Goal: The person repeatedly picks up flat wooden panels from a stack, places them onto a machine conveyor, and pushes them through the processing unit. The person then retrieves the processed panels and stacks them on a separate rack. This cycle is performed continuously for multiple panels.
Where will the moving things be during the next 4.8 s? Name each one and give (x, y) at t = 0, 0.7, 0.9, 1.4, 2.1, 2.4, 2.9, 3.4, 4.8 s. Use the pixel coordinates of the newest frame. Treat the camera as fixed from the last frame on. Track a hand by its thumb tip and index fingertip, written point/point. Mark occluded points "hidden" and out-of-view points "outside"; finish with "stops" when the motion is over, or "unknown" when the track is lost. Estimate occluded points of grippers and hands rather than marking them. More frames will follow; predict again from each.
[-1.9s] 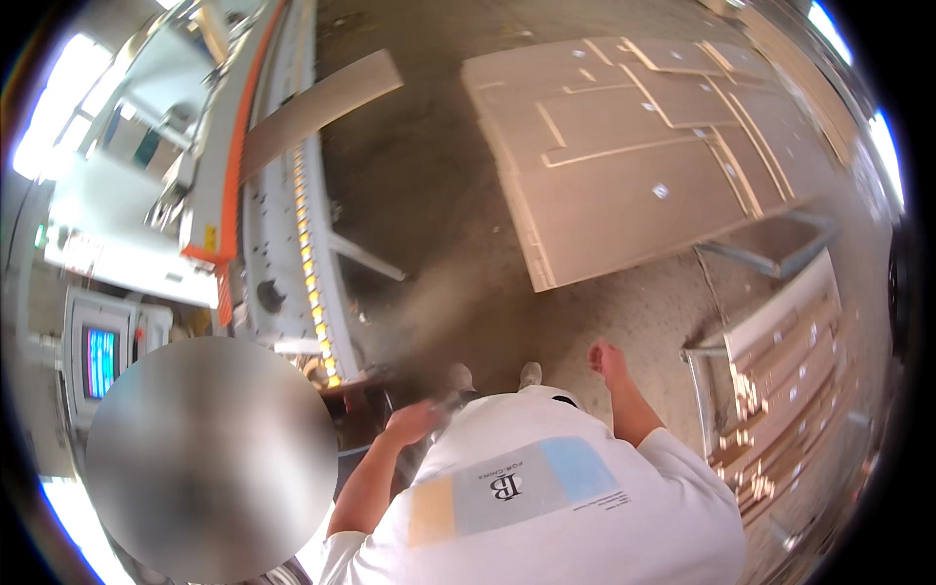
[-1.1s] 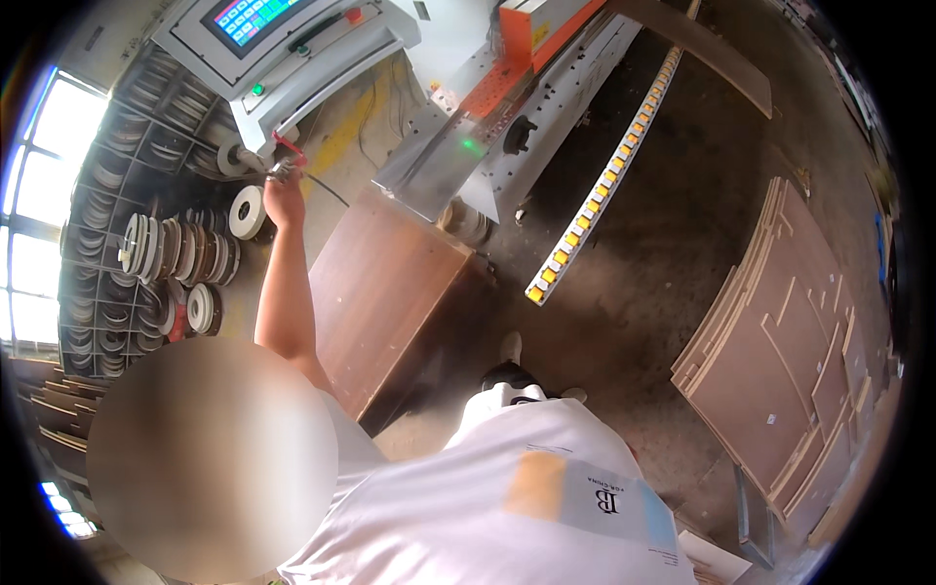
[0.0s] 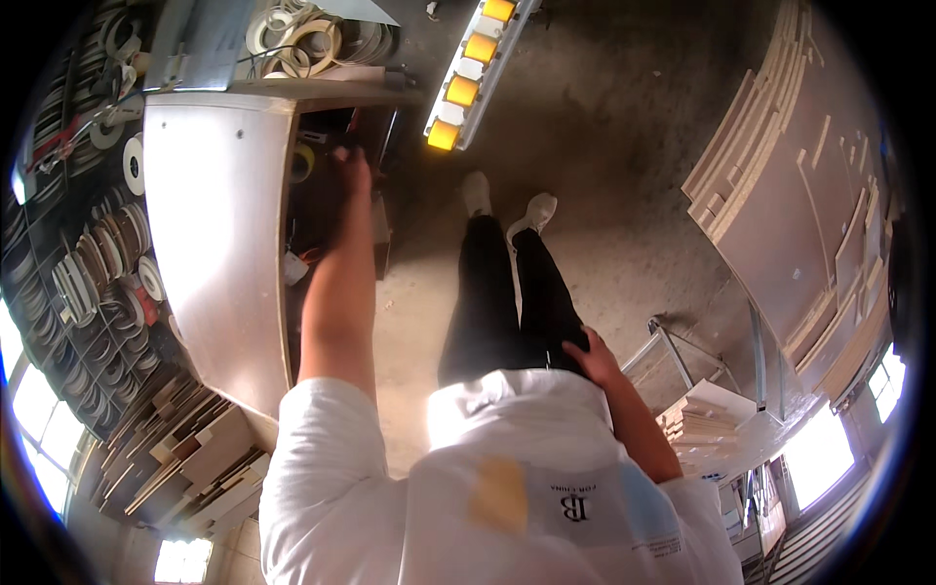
wide wooden panel: (775, 263) (775, 263) (775, 263) (775, 263) (775, 263) (779, 258) (766, 265) (805, 359) (794, 236)
left hand: (356, 145)/(345, 143) (325, 75)/(304, 79) (357, 115)/(335, 115) (479, 285)/(472, 271) (481, 289)/(474, 281) (516, 264)/(511, 258) (525, 212)/(521, 208) (593, 176)/(584, 174) (740, 269)/(736, 251)
right hand: (567, 345)/(585, 326) (561, 362)/(576, 349) (560, 358)/(574, 346) (608, 309)/(605, 308) (718, 246)/(701, 250) (709, 239)/(692, 241) (670, 262)/(659, 261) (707, 387)/(701, 382) (696, 397)/(687, 377)

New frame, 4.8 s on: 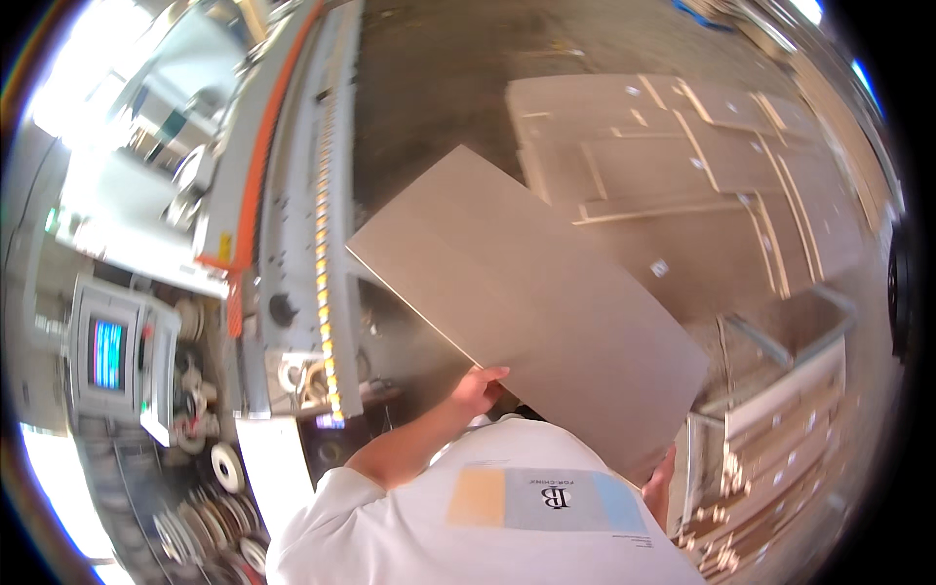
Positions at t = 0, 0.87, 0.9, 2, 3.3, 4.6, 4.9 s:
wide wooden panel: (534, 304) (351, 346) (348, 347) (355, 269) (520, 80) stops
long narrow wooden strip: (665, 208) (665, 208) (665, 208) (665, 208) (665, 208) (791, 367) (765, 461)
left hand: (506, 369)/(511, 359) (382, 400)/(393, 399) (383, 399)/(395, 399) (369, 316)/(379, 318) (583, 234)/(582, 209) (655, 472)/(661, 471) (675, 484)/(681, 483)
right hand: (673, 442)/(661, 435) (536, 328)/(539, 328) (530, 329)/(534, 328) (503, 263)/(506, 268) (558, 456)/(560, 460) (654, 496)/(670, 499) (651, 536)/(656, 546)

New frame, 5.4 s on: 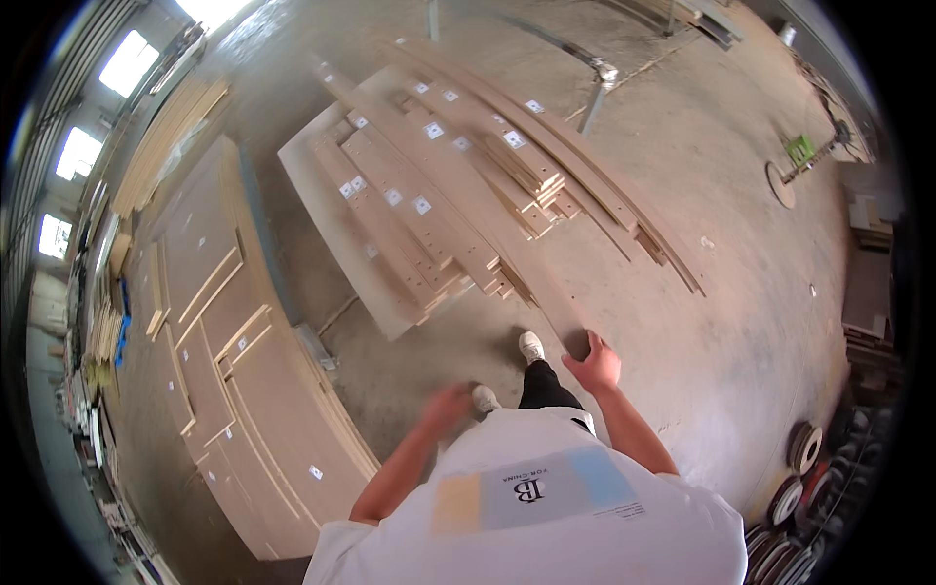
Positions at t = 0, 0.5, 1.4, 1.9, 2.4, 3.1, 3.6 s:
long narrow wooden strip: (450, 202) (433, 162) (441, 156) (431, 127) stops
short narrow wooden strip: (246, 344) (246, 344) (246, 344) (246, 344) (246, 344) (249, 357) (253, 441)
left hand: (470, 399)/(466, 387) (479, 409)/(470, 402) (493, 448)/(486, 442) (477, 492)/(474, 488) (435, 484)/(434, 479) (354, 459)/(358, 456) (280, 427)/(291, 430)
right hand: (568, 359)/(591, 332) (537, 242)/(553, 219) (541, 228)/(561, 214) (442, 353)/(443, 345) (314, 379)/(312, 366) (286, 357)/(284, 338) (281, 415)/(286, 411)

